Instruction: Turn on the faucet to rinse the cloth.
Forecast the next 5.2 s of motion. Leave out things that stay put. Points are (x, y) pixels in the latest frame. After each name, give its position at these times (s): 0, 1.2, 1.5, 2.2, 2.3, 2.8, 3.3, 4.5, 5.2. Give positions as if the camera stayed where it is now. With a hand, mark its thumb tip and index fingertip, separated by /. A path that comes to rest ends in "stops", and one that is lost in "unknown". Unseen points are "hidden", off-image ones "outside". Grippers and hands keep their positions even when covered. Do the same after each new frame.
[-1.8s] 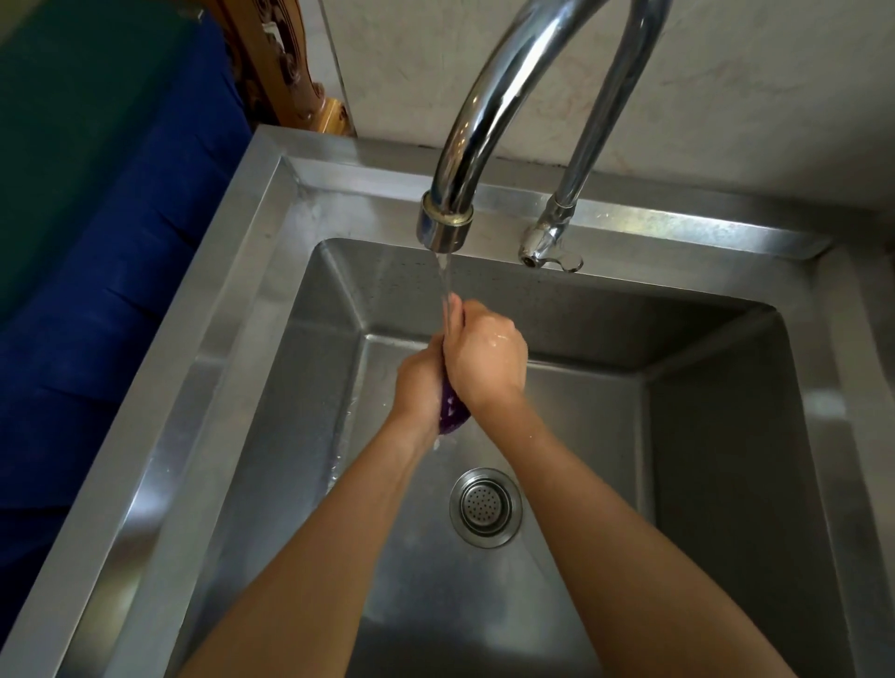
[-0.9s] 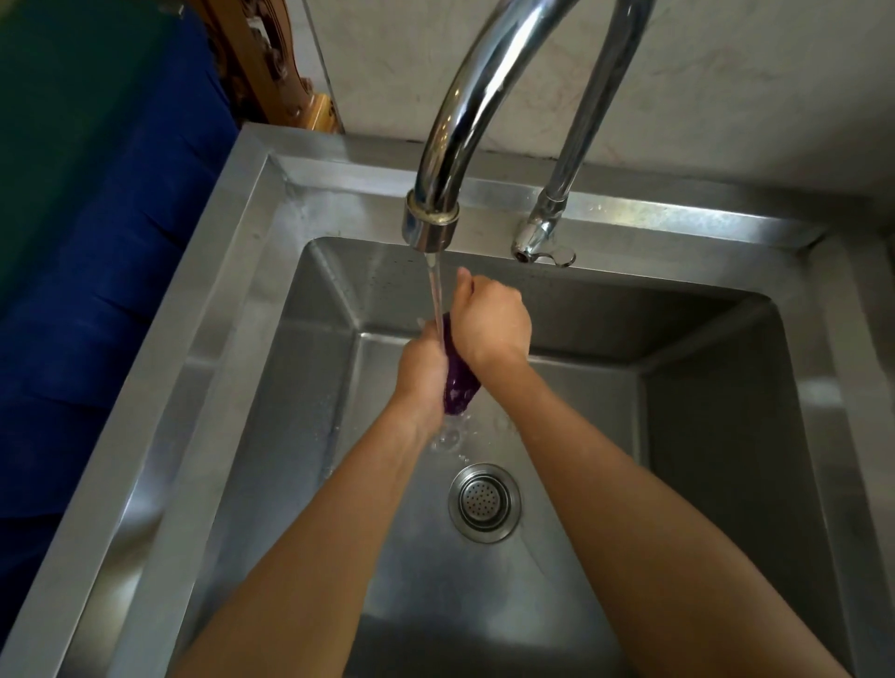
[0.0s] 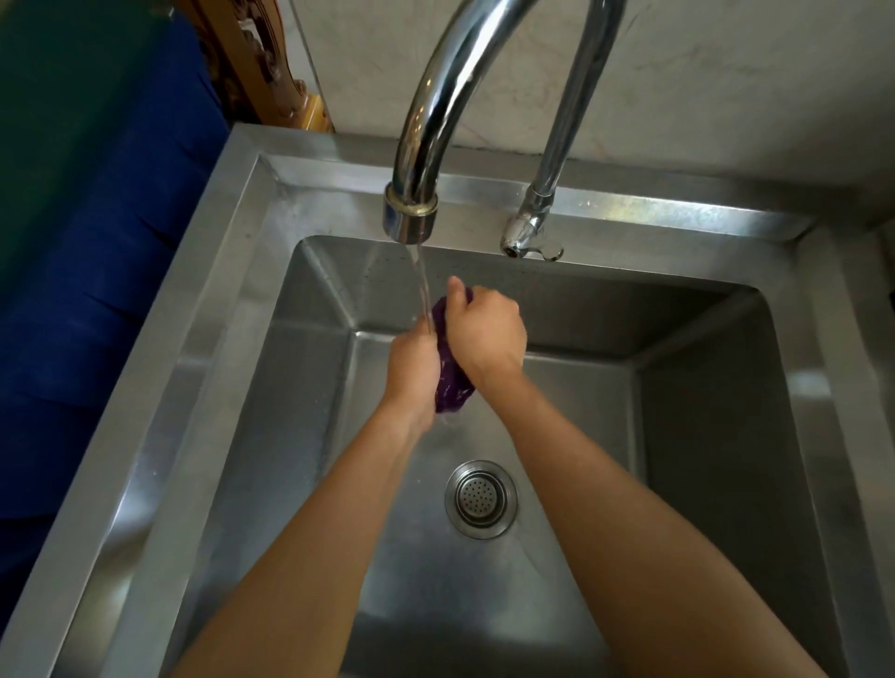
purple cloth: (450, 372) (441, 351) (432, 365) (439, 371) (435, 359) (441, 379) (438, 349) (439, 371) (469, 357)
left hand: (448, 299)/(470, 329) (415, 309)/(449, 309) (407, 299)/(426, 309) (427, 298)/(449, 319) (425, 282)/(432, 304) (423, 306)/(439, 324) (394, 303)/(405, 306) (407, 291)/(427, 332) (420, 291)/(434, 316)
right hand: (459, 271)/(457, 310) (478, 334)/(457, 336) (446, 329)/(451, 313) (451, 272)/(460, 294) (458, 272)/(463, 294) (445, 259)/(452, 293) (459, 321)/(453, 309) (447, 308)/(453, 344) (558, 204)/(532, 235)

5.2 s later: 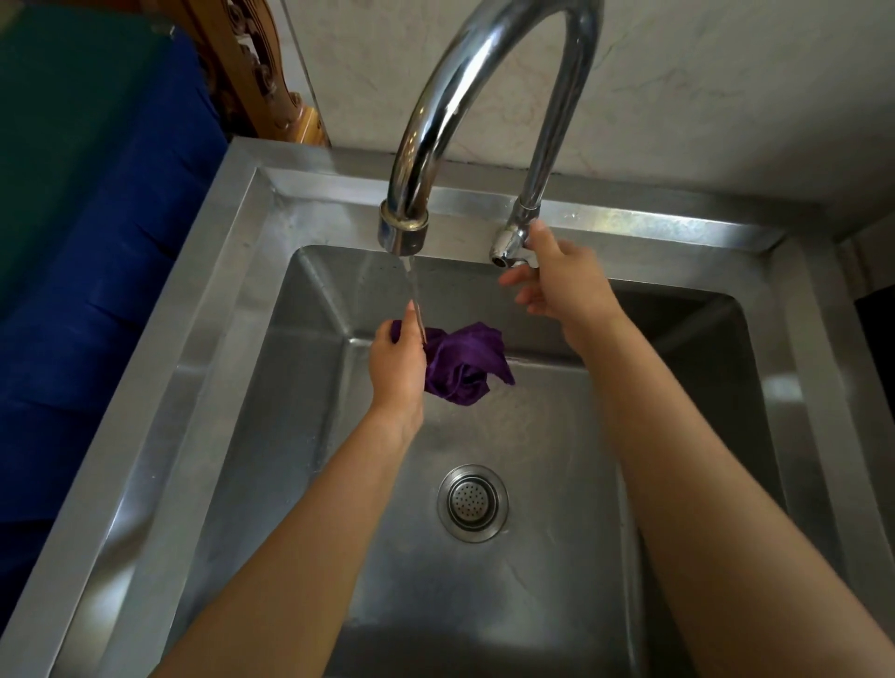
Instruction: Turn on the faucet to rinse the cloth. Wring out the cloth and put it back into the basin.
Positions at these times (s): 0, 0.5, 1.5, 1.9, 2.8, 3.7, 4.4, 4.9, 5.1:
purple cloth: (460, 362) (461, 366) (451, 398) (462, 394) (449, 379) (459, 396) (441, 379) (453, 381) (456, 382)
left hand: (413, 299)/(426, 323) (417, 299)/(428, 330) (437, 329)/(456, 355) (439, 324)/(449, 370) (437, 344)/(454, 363) (453, 306)/(432, 362) (396, 326)/(419, 348) (435, 360)/(445, 348) (434, 341)/(455, 342)
right hand: (543, 218)/(519, 246) (513, 237)/(505, 259) (437, 341)/(463, 351) (483, 337)/(470, 375) (434, 359)/(456, 359) (462, 369)/(452, 397) (462, 362)/(450, 366) (477, 372)/(472, 335) (491, 352)/(482, 341)

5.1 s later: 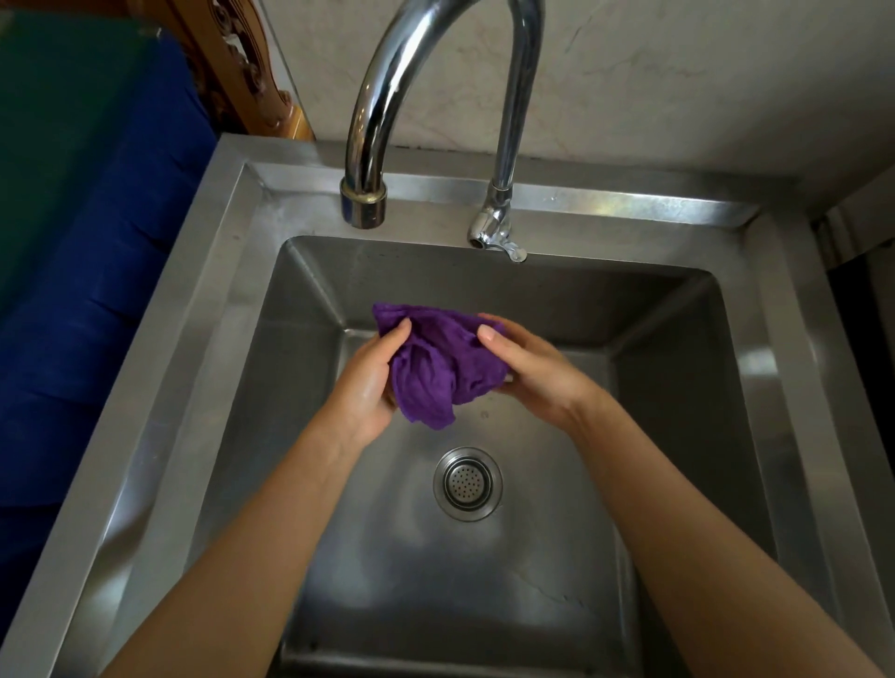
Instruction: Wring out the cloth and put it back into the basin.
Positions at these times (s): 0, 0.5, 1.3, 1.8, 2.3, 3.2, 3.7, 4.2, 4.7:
purple cloth: (441, 361) (462, 372) (465, 399) (459, 392) (463, 410) (438, 401) (458, 389) (471, 382) (480, 404)
left hand: (417, 321)/(439, 323) (440, 374)/(437, 335) (469, 411)/(487, 401) (466, 402)/(476, 392) (510, 442)/(488, 430) (436, 353)/(457, 380) (436, 327)/(434, 378) (469, 325)/(445, 368) (454, 338)/(470, 391)
right hand: (471, 330)/(465, 321) (493, 365)/(486, 332) (470, 359)/(475, 331) (472, 344)/(463, 333) (451, 319)/(441, 336) (427, 365)/(433, 353) (465, 330)/(458, 380) (459, 366)/(455, 385) (489, 362)/(491, 384)

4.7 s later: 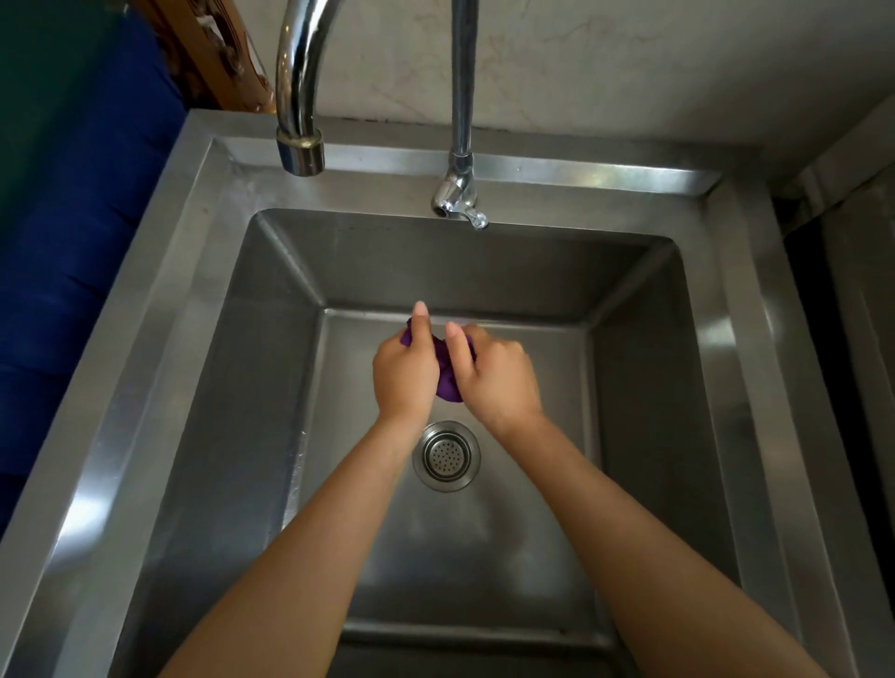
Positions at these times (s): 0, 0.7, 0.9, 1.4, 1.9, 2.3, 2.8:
purple cloth: (443, 366) (538, 379) (576, 424) (789, 403) hidden hidden outside
left hand: (417, 302)/(434, 354) (502, 349)/(520, 378) (564, 354)/(573, 368) (806, 374)/(780, 306) unknown
right hand: (450, 324)/(455, 347) (567, 383)/(558, 366) (621, 380)/(598, 364) outside unknown

